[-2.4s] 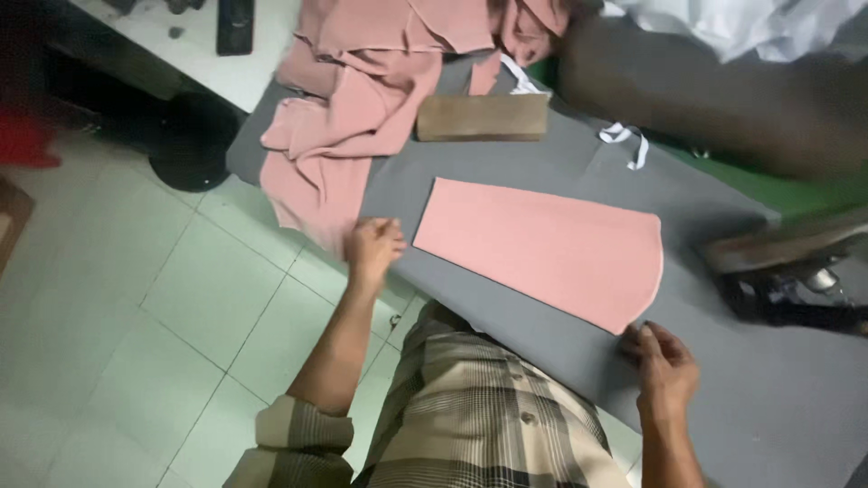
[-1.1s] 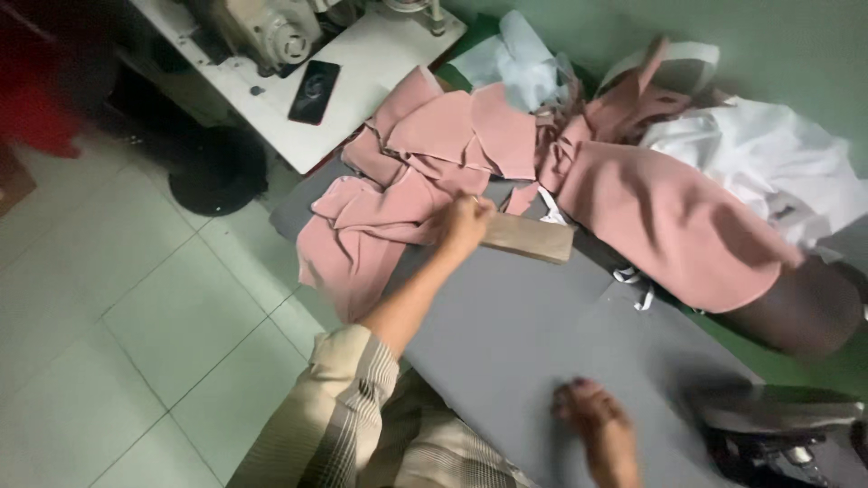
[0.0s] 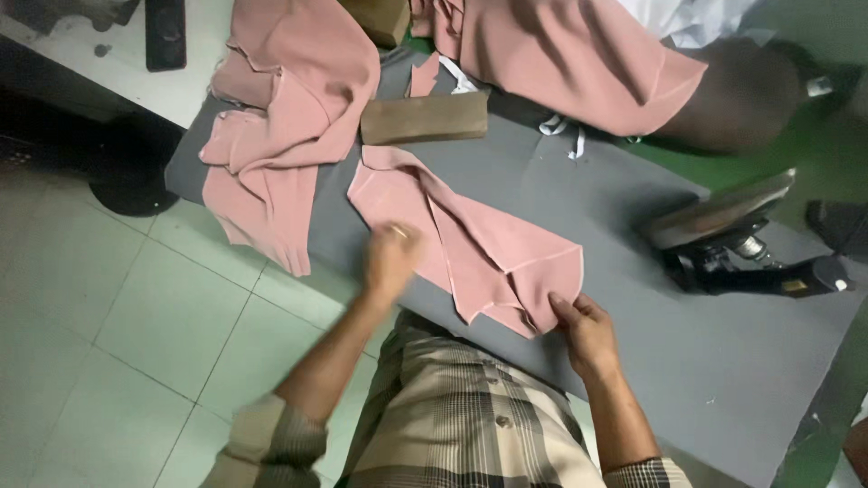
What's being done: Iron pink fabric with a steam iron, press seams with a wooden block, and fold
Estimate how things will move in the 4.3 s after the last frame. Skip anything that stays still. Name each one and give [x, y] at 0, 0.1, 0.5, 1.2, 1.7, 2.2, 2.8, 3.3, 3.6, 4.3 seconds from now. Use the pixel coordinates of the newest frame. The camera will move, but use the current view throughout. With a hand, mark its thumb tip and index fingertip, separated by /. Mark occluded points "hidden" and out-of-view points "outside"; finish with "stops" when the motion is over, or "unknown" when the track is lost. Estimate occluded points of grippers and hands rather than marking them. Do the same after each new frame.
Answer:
pink fabric sleeve piece: [475, 244] [476, 245] [529, 238] [525, 233] [531, 236] [529, 235] [527, 237] [522, 242] [489, 288] [505, 269]
left hand: [415, 241]/[414, 240] [387, 211]/[380, 208] [433, 228]/[435, 222] [357, 176]/[357, 175] [459, 208]/[456, 207] [420, 214]/[419, 216] [303, 230]/[294, 227] [413, 254]/[404, 248] [381, 196]/[380, 193] [362, 267]/[353, 258]
right hand: [553, 292]/[551, 292] [567, 286]/[563, 286] [620, 308]/[658, 298] [551, 299]/[570, 283] [551, 298]/[571, 282] [553, 293]/[570, 289] [570, 292]/[576, 295] [588, 301]/[589, 321] [631, 263]/[624, 268] [557, 364]/[567, 385]

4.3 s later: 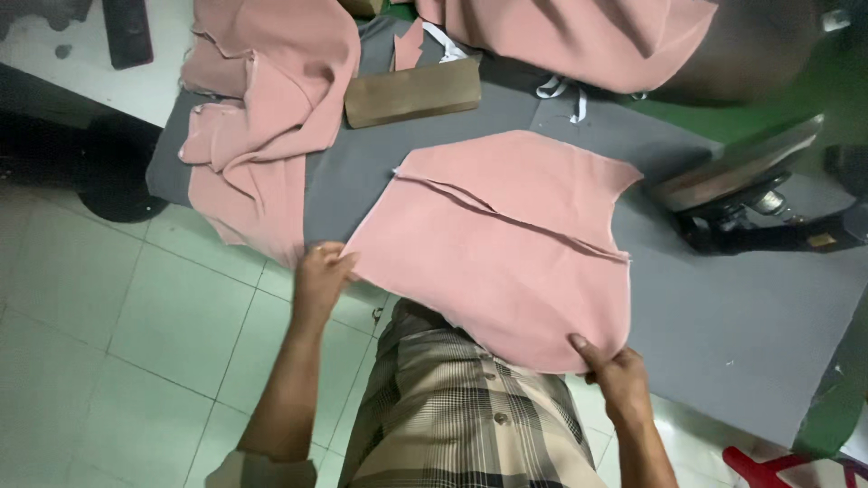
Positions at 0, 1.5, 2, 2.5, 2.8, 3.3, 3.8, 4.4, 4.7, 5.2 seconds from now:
pink fabric sleeve piece: [509, 247] [482, 244] stops
steam iron: [753, 197] [754, 187] [656, 344] [539, 281] [475, 254] [423, 231] [411, 220] [411, 148] [453, 178] [594, 191]
left hand: [360, 259]/[350, 250] [569, 334]/[576, 285] [561, 335]/[568, 282] [405, 239]/[411, 200] [382, 243]/[400, 181] [427, 172]/[420, 148] [389, 110]/[385, 98] [397, 224]/[375, 189] [420, 192]/[400, 155] [448, 189]/[433, 144]
right hand: [569, 341]/[580, 360] [740, 218]/[768, 212] [630, 332]/[660, 325] [509, 284]/[544, 277] [438, 259]/[478, 248] [387, 236]/[428, 224] [400, 227]/[416, 207] [366, 143]/[411, 132] [413, 170]/[459, 166] [570, 189]/[600, 179]

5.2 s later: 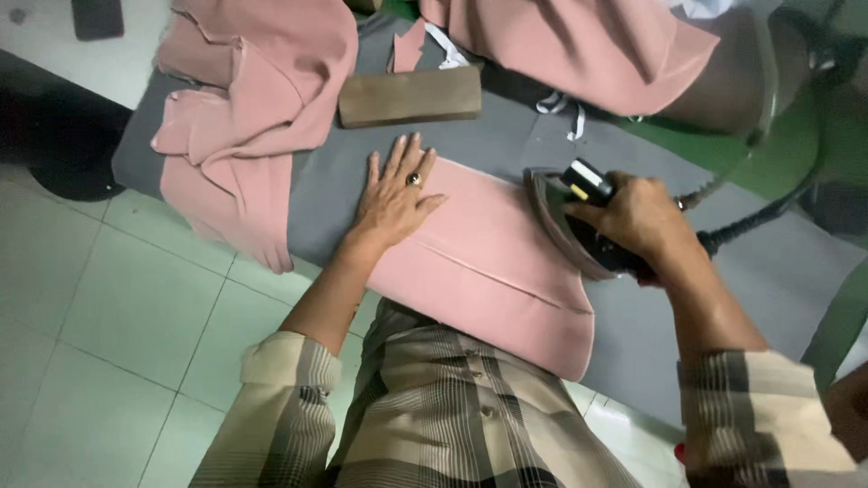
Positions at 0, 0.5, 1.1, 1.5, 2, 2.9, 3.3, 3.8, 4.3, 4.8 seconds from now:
steam iron: [597, 221] [517, 234] [588, 289] [590, 328] [525, 292] [424, 236] [421, 240] [471, 260] [547, 295] [582, 325]
wooden block: [410, 96] [410, 96] [410, 96] [410, 96] [410, 96] [410, 96] [431, 99] [446, 160] [406, 224] [446, 242]
left hand: [445, 201]/[432, 153] [538, 374]/[557, 346] [528, 402]/[552, 369] [486, 347]/[487, 314] [405, 293]/[379, 254] [352, 184]/[340, 155] [429, 126]/[443, 80] [436, 188]/[458, 135] [405, 256]/[433, 228] [444, 274]/[472, 248]
right hand: [570, 214]/[599, 205] [504, 247]/[514, 244] [572, 300]/[585, 290] [571, 348]/[595, 329] [506, 305]/[522, 284] [413, 245]/[422, 242] [407, 230]/[404, 234] [446, 252]/[451, 258] [520, 307]/[525, 296] [561, 343]/[572, 325]

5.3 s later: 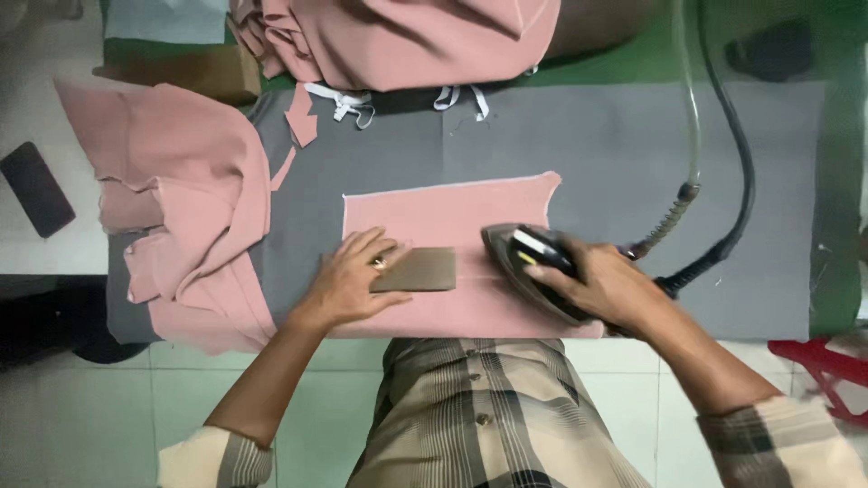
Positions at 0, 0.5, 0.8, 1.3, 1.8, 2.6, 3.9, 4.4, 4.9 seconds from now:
steam iron: [556, 274] [466, 218] [523, 210] [553, 189] [382, 211] [513, 209] [492, 312] [357, 307] [509, 315]
wooden block: [391, 268] [387, 273] [387, 273] [384, 273] [334, 303] [340, 234] [483, 186] stops
left hand: [408, 289]/[408, 247] [382, 190]/[366, 158] [386, 198]/[365, 160] [415, 305]/[417, 256] [371, 321]/[361, 281] [375, 252]/[363, 220] [385, 316]/[340, 289] [312, 358]/[280, 343] [423, 352]/[391, 333]
right hand: [514, 272]/[538, 250] [418, 234]/[443, 214] [474, 206]/[500, 191] [516, 198]/[539, 179] [340, 245]/[361, 217] [493, 234]/[524, 211] [458, 343]/[496, 319] [306, 336]/[349, 313] [468, 343]/[495, 318]

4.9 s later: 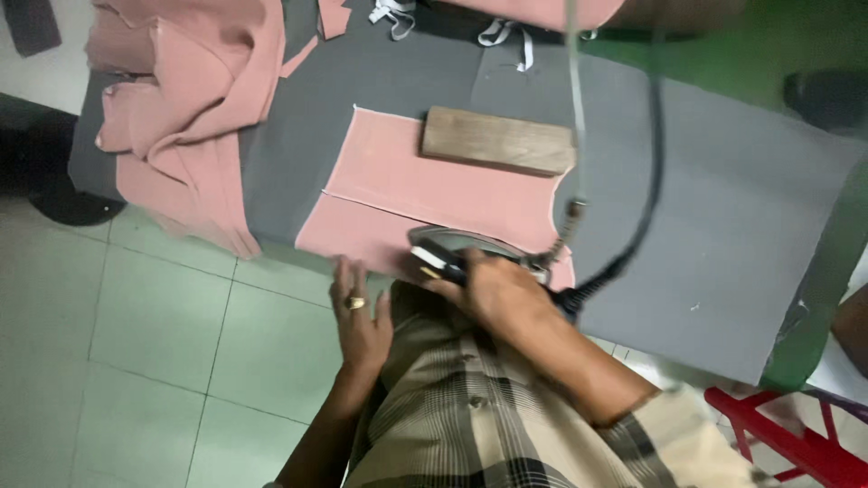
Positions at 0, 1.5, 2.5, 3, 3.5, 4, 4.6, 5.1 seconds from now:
steam iron: [481, 271] [603, 330] [516, 250] [434, 225] [375, 210] [325, 193] [531, 252] [566, 257]
wooden block: [498, 142] [498, 142] [498, 142] [498, 142] [498, 142] [498, 142] [504, 140] [361, 186]
left hand: [385, 288]/[358, 258] [515, 284]/[522, 238] [401, 231]/[380, 183] [370, 229]/[351, 176] [334, 215]/[339, 157] [272, 164]/[263, 131] [494, 179]/[486, 145] [359, 219]/[376, 175]
right hand: [433, 285]/[467, 271] [568, 328]/[598, 327] [483, 264]/[521, 255] [399, 237]/[443, 224] [340, 221]/[390, 209] [286, 206]/[333, 188] [514, 268]/[534, 247] [539, 261]/[558, 247]

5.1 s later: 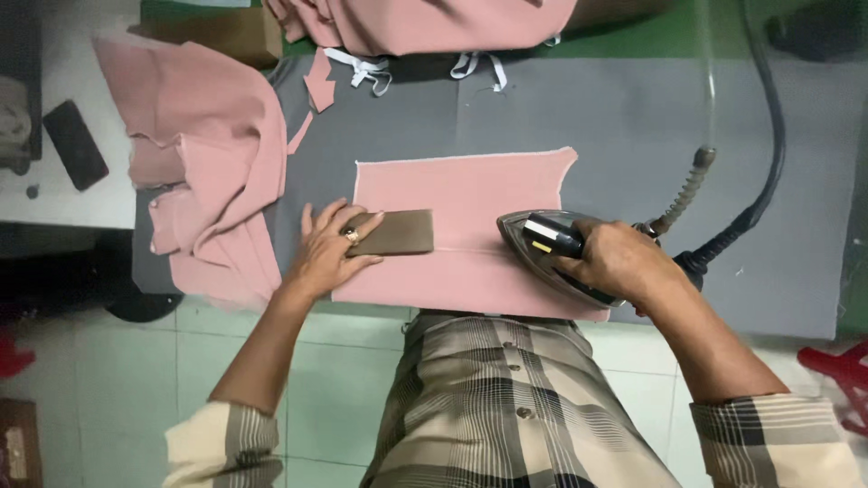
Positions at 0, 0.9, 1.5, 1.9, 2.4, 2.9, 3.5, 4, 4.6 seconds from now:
pink fabric sleeve piece: [468, 233] [468, 233] [468, 233] [468, 233] [468, 233] [454, 243] [465, 202] [453, 140] [454, 208]
steam iron: [576, 253] [746, 308] outside [805, 153] [556, 255] stops
wooden block: [376, 232] [515, 241] [588, 245] [408, 168] [298, 146] stops
left hand: [380, 262]/[386, 219] [509, 269]/[529, 228] [582, 274]/[605, 237] [418, 204]/[418, 166] [378, 165]/[369, 148] [342, 187]/[343, 173] [319, 120]/[322, 105] [357, 229]/[364, 220] [373, 294]/[374, 269]
right hand: [555, 263]/[571, 244] [632, 277]/[656, 266] [678, 139]/[712, 115] [683, 149]/[710, 140] [608, 207]/[616, 204] [557, 161]/[556, 151] [634, 101]/[643, 105] [552, 246]/[542, 243] [507, 307]/[506, 275]

